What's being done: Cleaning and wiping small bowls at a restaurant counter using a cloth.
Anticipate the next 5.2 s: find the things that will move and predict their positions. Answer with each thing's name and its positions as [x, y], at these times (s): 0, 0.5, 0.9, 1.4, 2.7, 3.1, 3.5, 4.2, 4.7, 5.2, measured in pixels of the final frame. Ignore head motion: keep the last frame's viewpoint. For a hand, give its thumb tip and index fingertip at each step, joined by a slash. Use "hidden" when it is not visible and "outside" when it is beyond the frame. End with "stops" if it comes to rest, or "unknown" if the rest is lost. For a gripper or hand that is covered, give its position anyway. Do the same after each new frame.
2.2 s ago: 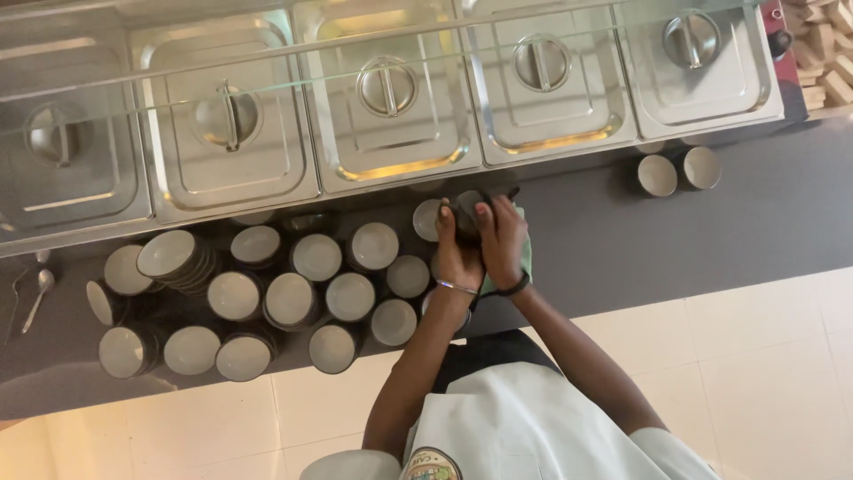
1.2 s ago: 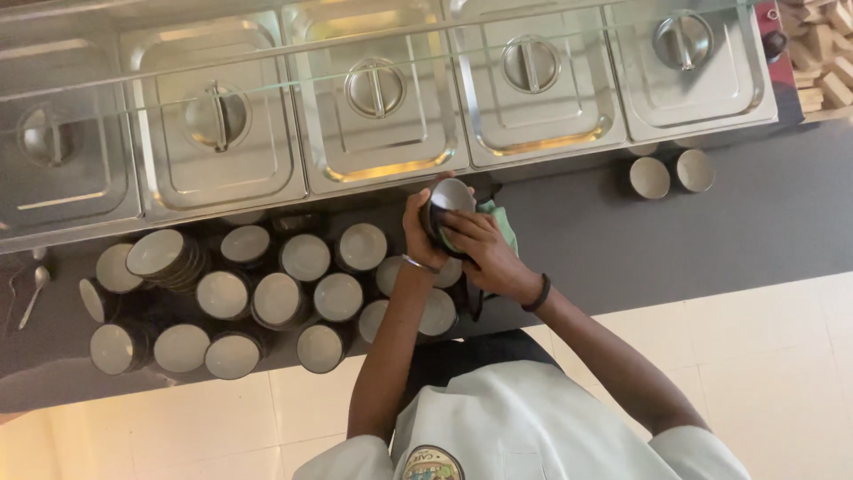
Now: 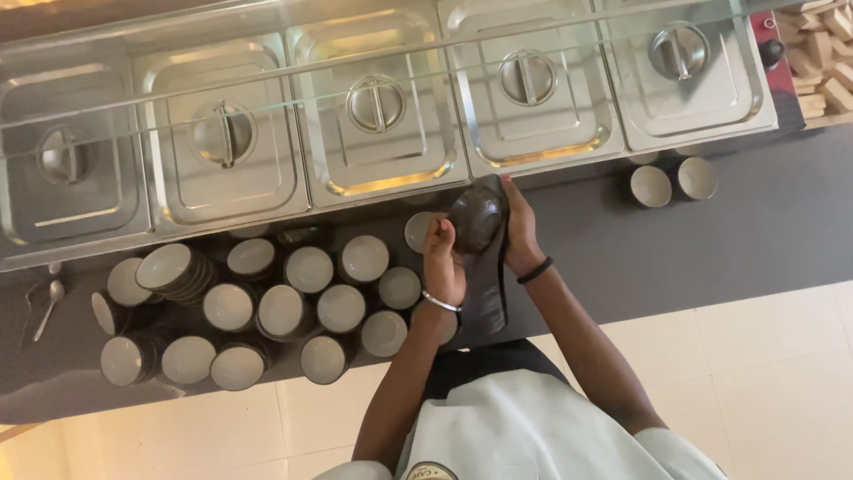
green and grey cloth: [488, 283] [488, 285] [504, 288] [522, 255] [512, 270] [512, 284] [481, 275] [445, 292] [417, 311] [439, 293]
small dark bowl, pale inside: [476, 217] [483, 229] [502, 233] [524, 210] [631, 186] stops
small dark bowl, pale inside: [420, 232] [420, 232] [420, 232] [420, 232] [420, 232] [420, 232] [398, 231] [383, 246] [395, 241] [409, 233]
left hand: [446, 221]/[452, 236] [451, 211]/[468, 198] [473, 206]/[489, 191] [485, 207]/[486, 186] [607, 213]/[608, 193] [525, 201]/[524, 184] [412, 245]/[410, 236] [379, 247]/[379, 259] [390, 239]/[393, 248] [391, 227]/[399, 205]
right hand: [505, 176]/[488, 179] [481, 211]/[489, 204] [489, 228]/[487, 215] [568, 205]/[589, 189] [613, 238]/[620, 232] [542, 223]/[537, 222] [478, 220]/[475, 221] [409, 203]/[408, 206] [404, 222]/[405, 202] [436, 211]/[443, 229]

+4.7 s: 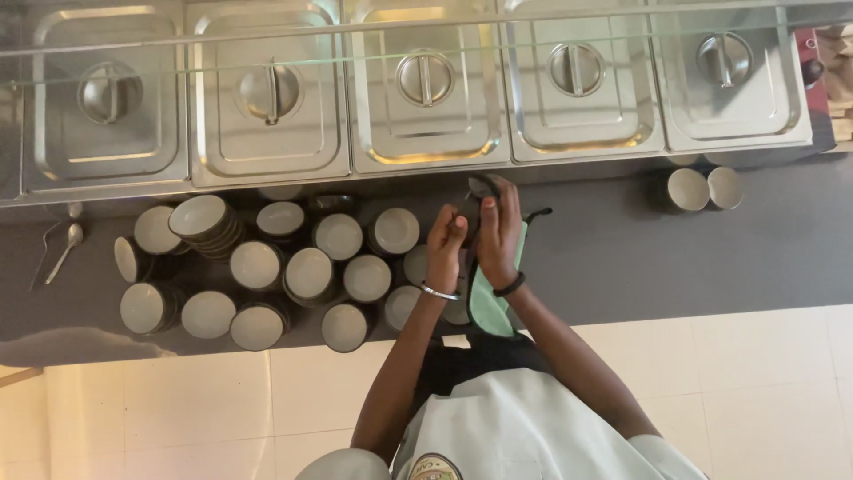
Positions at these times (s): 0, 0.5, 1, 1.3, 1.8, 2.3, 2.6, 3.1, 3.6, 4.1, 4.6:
green and grey cloth: [490, 287] [504, 273] [508, 254] [520, 273] [518, 283] [525, 262] [522, 249] [518, 261] [511, 281] [521, 240] [509, 238]
small dark bowl, pale inside: [468, 217] [487, 210] [486, 201] [497, 230] [488, 221] [468, 189] [482, 189] [503, 202] [618, 170] [687, 202] [684, 188]
left hand: [459, 216]/[458, 226] [468, 203]/[471, 184] [469, 184]/[482, 174] [483, 192]/[495, 194] [472, 188]/[493, 188] [441, 172]/[458, 163] [458, 191]/[469, 193] [491, 199]/[490, 215] [585, 165]/[596, 160] [679, 225]/[687, 219] [665, 226]/[682, 202]
right hand: [490, 198]/[488, 179] [513, 193]/[513, 212] [496, 238]/[483, 219] [504, 225]/[495, 213] [499, 221]/[485, 205] [488, 219]/[481, 196] [516, 174]/[517, 160] [530, 160]/[521, 171] [534, 217]/[527, 224] [573, 250]/[563, 258] [560, 243]/[553, 245]

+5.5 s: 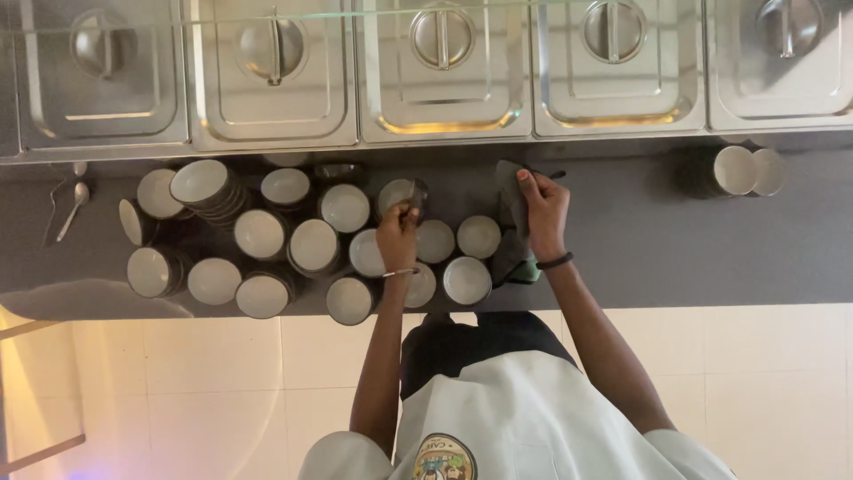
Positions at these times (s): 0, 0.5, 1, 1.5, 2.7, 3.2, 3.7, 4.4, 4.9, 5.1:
green and grey cloth: [513, 227] [513, 220] [511, 239] [508, 256] [507, 270] [506, 274] [506, 266] [512, 249] [508, 257] [523, 225]
small dark bowl, pale inside: [401, 200] [451, 184] [472, 190] [498, 204] [479, 195] [488, 200] [508, 202] [508, 190] [646, 166] [704, 177]
left hand: [416, 211]/[410, 210] [450, 194]/[453, 200] [462, 196]/[467, 200] [463, 181]/[484, 183] [461, 157]/[481, 152] [469, 162]/[485, 156] [480, 168]/[502, 172] [488, 200]/[492, 204] [596, 179]/[603, 161] [658, 210]/[667, 192]
right hand: [522, 173]/[520, 190] [452, 180]/[451, 167] [472, 204]/[491, 175] [539, 145]/[519, 165] [493, 190]/[487, 174] [502, 200]/[496, 181] [511, 208]/[499, 187] [535, 155]/[519, 150] [568, 206]/[549, 212] [608, 235]/[602, 232]

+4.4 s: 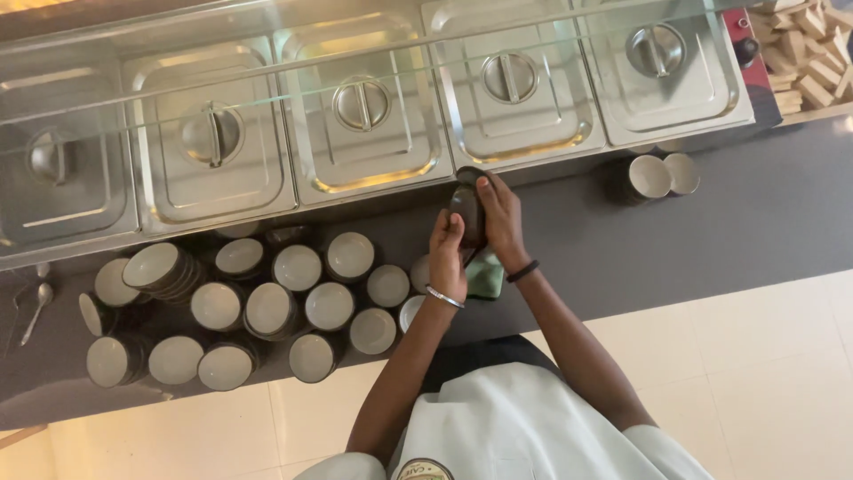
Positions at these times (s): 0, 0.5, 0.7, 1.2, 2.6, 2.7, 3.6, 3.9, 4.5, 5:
green and grey cloth: [482, 267] [486, 278] [492, 245] [525, 282] [476, 257] [471, 260] [433, 286] [442, 288] [440, 285] [433, 284]
small dark bowl, pale inside: [465, 213] [564, 172] [623, 173] [631, 198] [645, 189] stops
small dark bowl, pale inside: [422, 275] [422, 275] [422, 275] [422, 275] [429, 285] [425, 279] [390, 234] [414, 236] [406, 242] [398, 239]
left hand: [453, 227]/[458, 230] [539, 188]/[544, 172] [609, 207]/[613, 190] [615, 227]/[625, 215] [446, 285]/[441, 281] [445, 291]/[443, 283] [381, 237]/[397, 222] [387, 228]/[392, 249] [378, 228]/[403, 199] [380, 210]/[406, 197]
right hand: [483, 178]/[470, 177] [530, 220]/[516, 229] [572, 239]/[568, 237] [589, 280]/[583, 293] [429, 232]/[430, 233] [427, 230]/[436, 233] [383, 248]/[379, 223] [450, 189]/[440, 194] [464, 188]/[454, 193] [429, 255]/[413, 232]

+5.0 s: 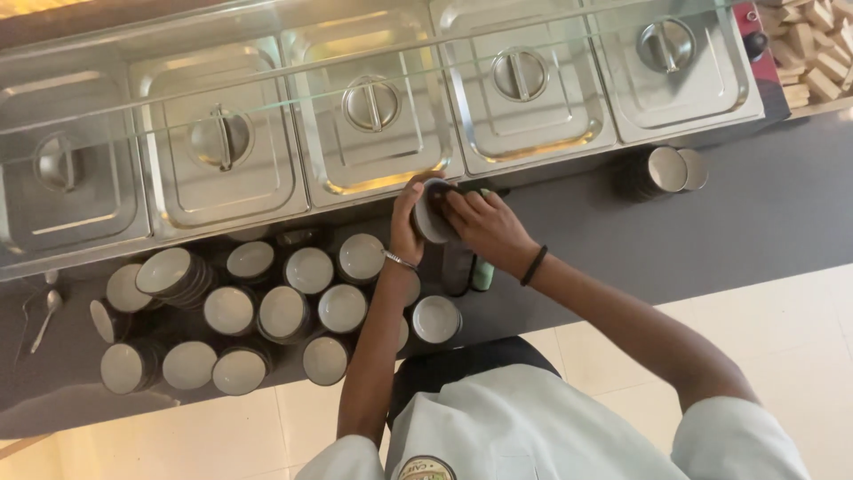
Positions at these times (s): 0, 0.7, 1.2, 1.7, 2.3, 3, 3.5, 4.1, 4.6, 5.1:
green and grey cloth: [464, 260] [470, 237] [478, 221] [462, 213] [483, 225] [479, 254] [520, 261] [476, 277] [492, 272] [472, 260]
small dark bowl, pale inside: [435, 211] [453, 213] [445, 214] [448, 187] [451, 209] [495, 206] [526, 221] [575, 217] [581, 204] [581, 204]
small dark bowl, pale inside: [411, 288] [411, 288] [411, 288] [411, 288] [411, 288] [411, 288] [411, 288] [411, 288] [411, 288] [383, 293]
left hand: [415, 184]/[439, 174] [419, 190]/[460, 178] [424, 187]/[446, 187] [442, 200]/[448, 201] [414, 196]/[448, 179] [482, 202]/[485, 187] [507, 211]/[508, 217] [558, 214]/[551, 209] [479, 247]/[479, 236] [408, 285]/[400, 290]
right hand: [460, 231]/[444, 208] [453, 268]/[441, 231] [472, 234]/[471, 216] [458, 182]/[458, 157] [487, 221]/[486, 207] [484, 246]/[477, 228] [559, 249]/[553, 248] [552, 268]/[548, 268] [539, 234]/[537, 227] [433, 254]/[432, 243]

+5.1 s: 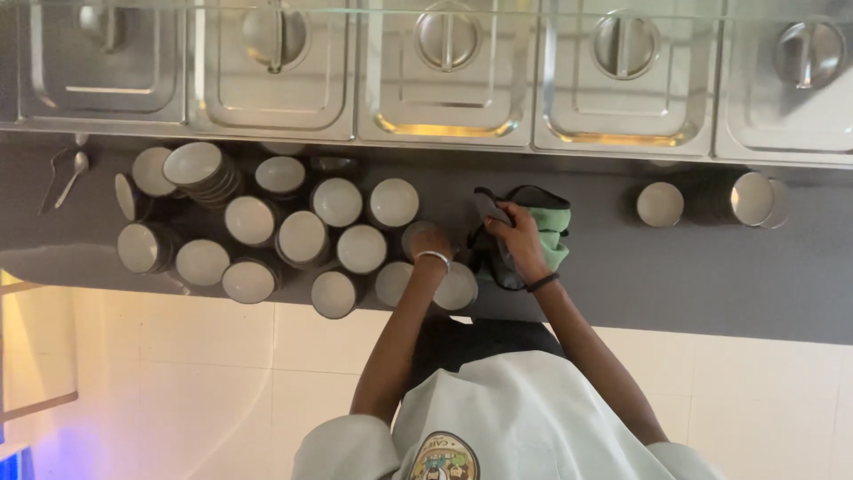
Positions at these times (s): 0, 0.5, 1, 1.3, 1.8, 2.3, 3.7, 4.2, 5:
green and grey cloth: [526, 237] [507, 235] [491, 223] [477, 222] [474, 244] [494, 217] [493, 220] [471, 248] [488, 215]
small dark bowl, pale inside: [421, 241] [473, 212] [443, 207] [436, 196] [456, 187] [441, 196] [459, 196] [478, 183] [581, 196]
left hand: [447, 240]/[438, 242] [472, 213]/[469, 201] [438, 197]/[445, 205] [429, 200]/[441, 188] [418, 178]/[445, 167] [422, 166]/[452, 154] [452, 161]/[479, 156] [464, 178]/[467, 173] [567, 208]/[561, 202]
right hand: [488, 221]/[489, 208] [519, 206]/[529, 187] [468, 163]/[471, 163] [434, 207]/[437, 182] [516, 165]/[500, 182] [451, 196]/[451, 175] [432, 251]/[447, 212] [481, 199]/[495, 177] [562, 220]/[548, 216]

